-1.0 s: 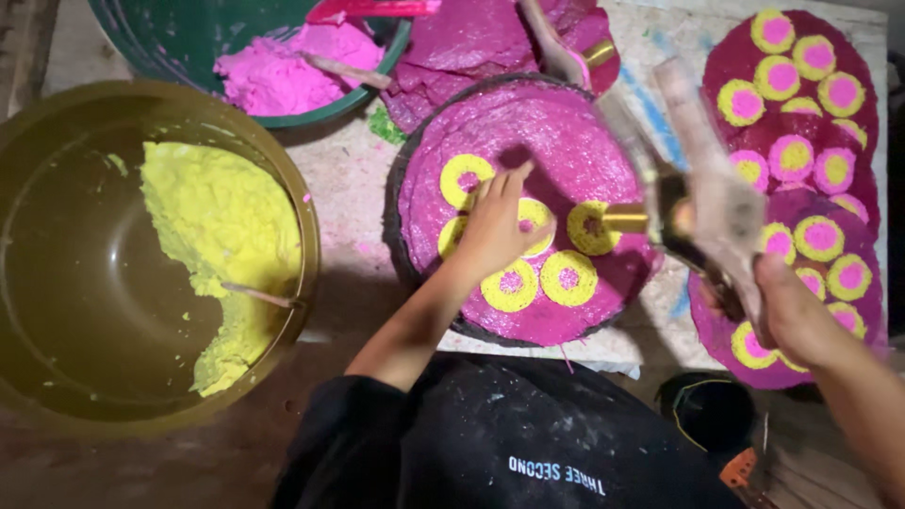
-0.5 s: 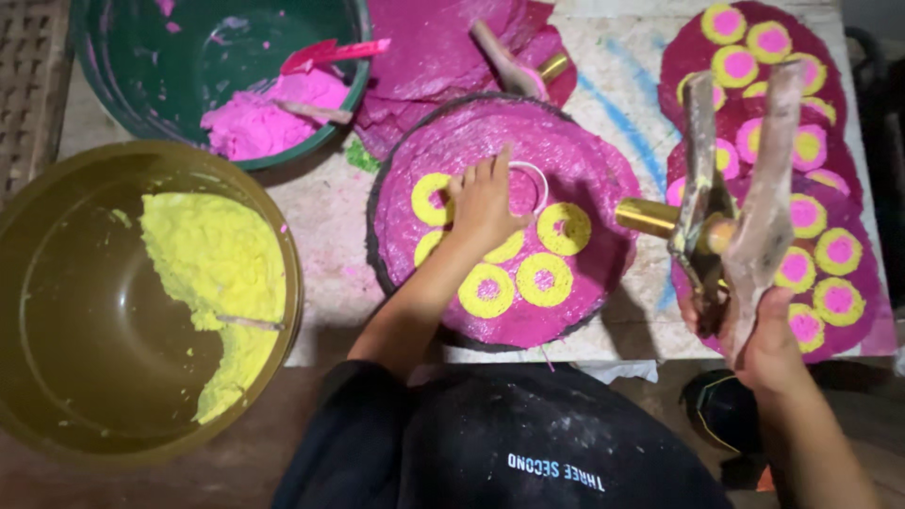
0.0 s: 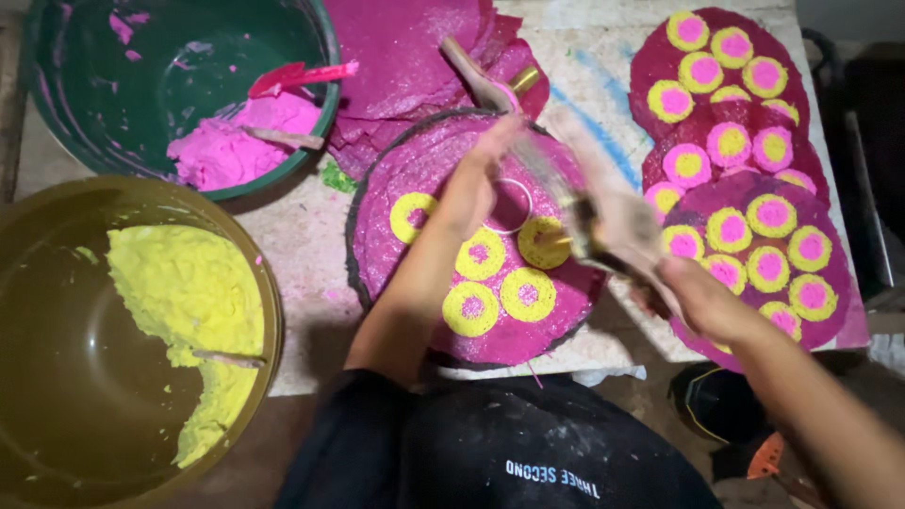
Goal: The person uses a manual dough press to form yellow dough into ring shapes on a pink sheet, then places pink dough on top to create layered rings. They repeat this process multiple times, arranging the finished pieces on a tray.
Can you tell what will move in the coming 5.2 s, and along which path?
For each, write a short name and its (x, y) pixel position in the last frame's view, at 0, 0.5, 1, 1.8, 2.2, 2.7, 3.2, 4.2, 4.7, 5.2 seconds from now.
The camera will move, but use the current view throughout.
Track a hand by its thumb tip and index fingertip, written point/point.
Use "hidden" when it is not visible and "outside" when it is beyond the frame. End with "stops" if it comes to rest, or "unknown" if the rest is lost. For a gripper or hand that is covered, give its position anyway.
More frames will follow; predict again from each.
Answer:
wooden dough press with brass nozzle: (601, 226) (501, 184) (503, 166) (644, 149) (718, 242) (611, 228) outside outside outside outside
white ring mold: (505, 205) (505, 205) (505, 205) (502, 204) (472, 169) (453, 192) stops
wooden dough spatula: (228, 358) (228, 358) (228, 358) (228, 358) (228, 358) (228, 358) (228, 358) (182, 365) (217, 365) (248, 364)
yellow dough mass: (195, 304) (195, 304) (195, 304) (195, 304) (195, 304) (195, 304) (195, 304) (158, 338) (171, 370) (116, 376)
left hand: (500, 150)/(527, 128) (375, 123)/(406, 136) (393, 107)/(415, 120) (516, 231)/(497, 159) (487, 204)/(458, 128) (476, 262)/(466, 189) outside outside outside outside
right hand: (667, 256)/(630, 293) (544, 189)/(563, 227) (544, 177)/(562, 194) (703, 185)/(670, 228) (763, 299)/(684, 296) (635, 300)/(614, 300) outside (168, 433)/(150, 388) (123, 362)/(133, 349) (226, 394)/(218, 388)

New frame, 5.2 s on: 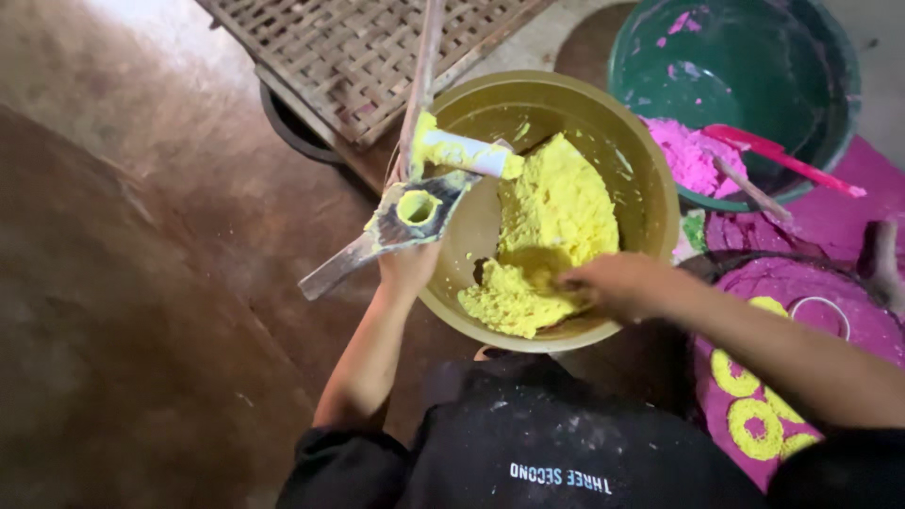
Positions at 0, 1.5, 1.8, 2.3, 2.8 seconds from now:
wooden dough press with brass nozzle: (417, 198) (502, 223) (507, 244) (507, 236) (472, 169)
wooden dough spatula: (566, 287) (728, 240) (660, 269) (658, 282) (549, 276)
yellow dough mass: (552, 226) (656, 211) stops
left hand: (443, 210)/(427, 184) (520, 240)/(523, 200) (521, 253)/(533, 201) (522, 240)/(530, 186) (492, 187)/(480, 147)
right hand: (591, 299)/(570, 287) (678, 274)/(649, 238) (622, 282)/(605, 266) (633, 288)/(625, 268) (573, 296)/(560, 255)

